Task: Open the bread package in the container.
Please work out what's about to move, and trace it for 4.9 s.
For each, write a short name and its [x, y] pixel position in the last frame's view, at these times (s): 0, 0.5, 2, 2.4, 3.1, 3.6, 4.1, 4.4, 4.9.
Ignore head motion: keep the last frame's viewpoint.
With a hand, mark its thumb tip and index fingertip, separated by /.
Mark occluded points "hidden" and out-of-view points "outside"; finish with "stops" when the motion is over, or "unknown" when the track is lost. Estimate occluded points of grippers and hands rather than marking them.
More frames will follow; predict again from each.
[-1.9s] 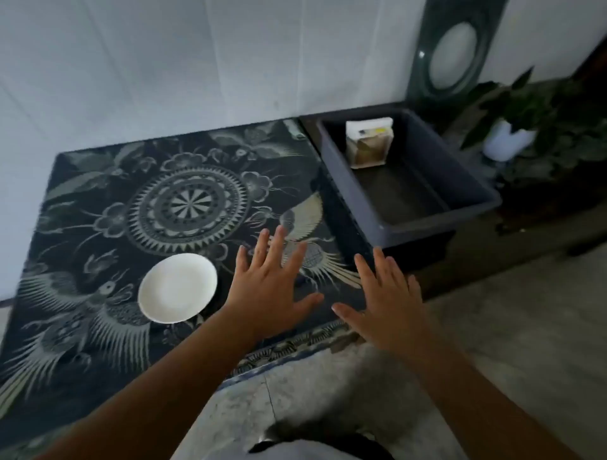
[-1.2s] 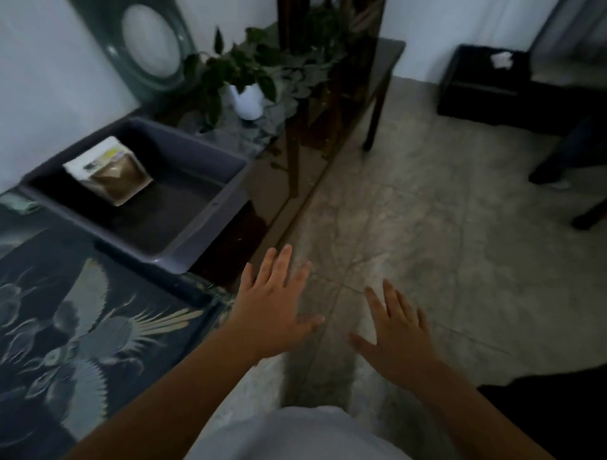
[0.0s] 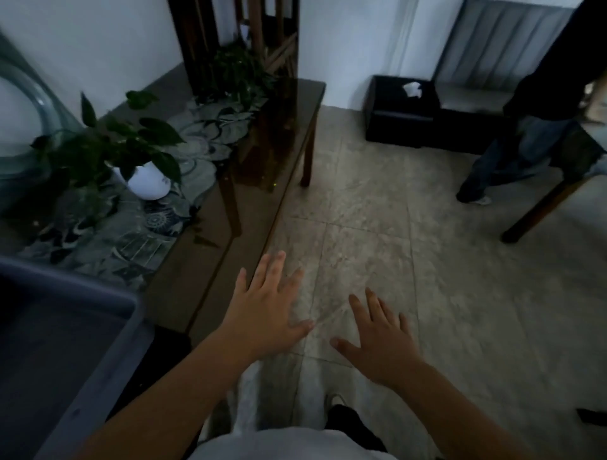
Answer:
white bread package: outside outside outside outside outside outside [48, 398] [63, 400] [56, 399]
stack of bread slices: outside outside outside outside outside outside [38, 413] hidden hidden
left hand: [315, 316]/[300, 262] [231, 301]/[185, 265] outside outside outside outside outside outside outside
right hand: [331, 335]/[353, 291] [254, 299]/[246, 255] outside outside outside outside [15, 375]/outside [54, 381]/[37, 383] [44, 375]/[28, 373]

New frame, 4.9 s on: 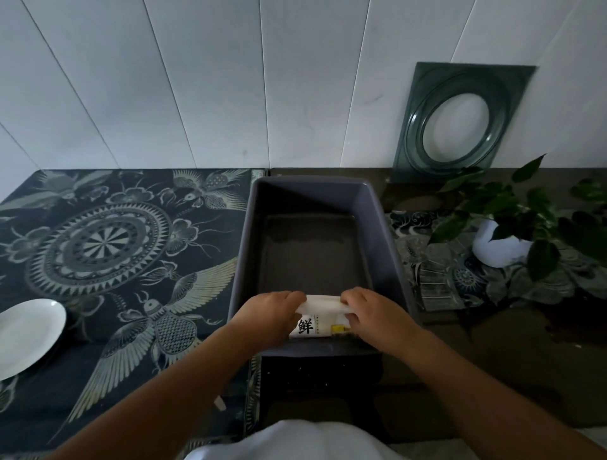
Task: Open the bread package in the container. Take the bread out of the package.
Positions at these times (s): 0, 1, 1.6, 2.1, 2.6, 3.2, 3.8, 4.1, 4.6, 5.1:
white bread package: [322, 318] [325, 313] [328, 312] [330, 310] [336, 302] [325, 290] [324, 290] [321, 283] [319, 286] [320, 275]
left hand: [297, 310]/[301, 296] [295, 312]/[311, 293] [308, 310]/[307, 301] [305, 306]/[316, 286] [314, 331]/[323, 318] [309, 312]/[314, 293] [287, 316]/[299, 296] [290, 312]/[301, 298] [294, 301]/[302, 290] [299, 306]/[310, 291]
right hand: [345, 313]/[341, 301] [346, 293]/[344, 293] [341, 308]/[335, 290] [345, 290]/[346, 303] [347, 274]/[340, 281] [327, 309]/[330, 307] [367, 322]/[368, 307] [333, 297]/[352, 300] [302, 299]/[303, 292] [295, 307]/[301, 296]

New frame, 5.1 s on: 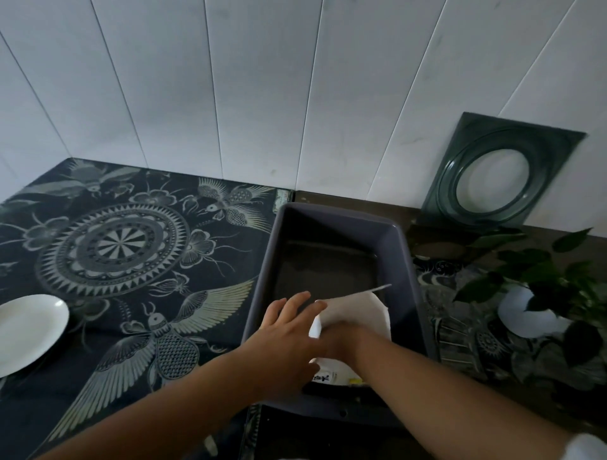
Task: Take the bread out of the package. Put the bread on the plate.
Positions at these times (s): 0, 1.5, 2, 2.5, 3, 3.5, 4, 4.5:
white bread package: [351, 334] [366, 335] [366, 335] [366, 335] [366, 335] [366, 335] hidden hidden
stack of bread slices: hidden [387, 308] [344, 352] [354, 383] [359, 393] outside outside hidden
left hand: [322, 364]/[335, 347] [378, 309]/[370, 279] [337, 329]/[340, 314] [329, 374]/[327, 359] [342, 391]/[330, 374] outside outside unknown
right hand: [310, 352]/[316, 339] [381, 305]/[377, 235] [373, 349]/[373, 327] [384, 370]/[374, 357] [388, 386]/[381, 367] outside/[256, 442] outside unknown

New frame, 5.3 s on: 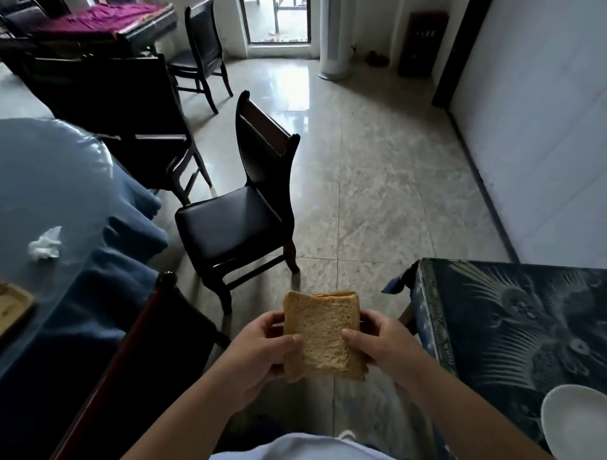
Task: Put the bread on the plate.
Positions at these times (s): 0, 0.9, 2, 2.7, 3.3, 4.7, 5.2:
stack of bread slices: [323, 336] [393, 294] [566, 424] outside outside outside outside
left hand: [304, 342]/[301, 321] [376, 277]/[391, 273] [550, 389]/[562, 391] outside outside outside outside
right hand: [340, 333]/[341, 315] [406, 305]/[414, 303] [594, 449]/outside outside outside outside outside

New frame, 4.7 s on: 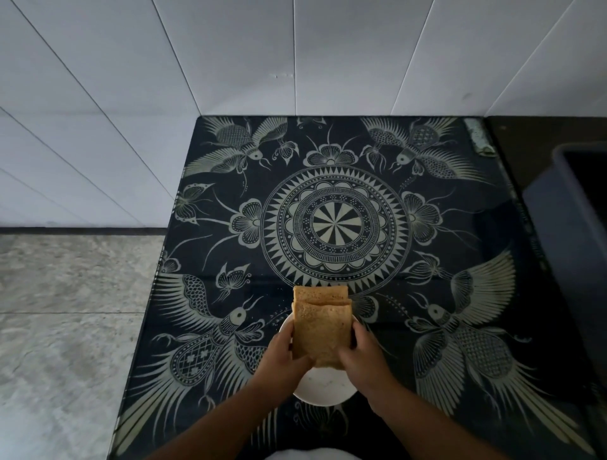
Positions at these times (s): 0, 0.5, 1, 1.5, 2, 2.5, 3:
stack of bread slices: [322, 328] [323, 335] [323, 341] [323, 347] [323, 348] [323, 349] [324, 359]
left hand: [313, 357]/[308, 320] [325, 374]/[305, 332] [317, 389]/[306, 340] [318, 397]/[305, 353] [313, 382]/[306, 355] [313, 360]/[307, 329] [321, 376]/[313, 328]
right hand: [333, 345]/[336, 319] [326, 371]/[348, 336] [327, 379]/[348, 345] [327, 390]/[350, 351] [324, 383]/[343, 352] [329, 364]/[343, 326] [336, 358]/[342, 326]

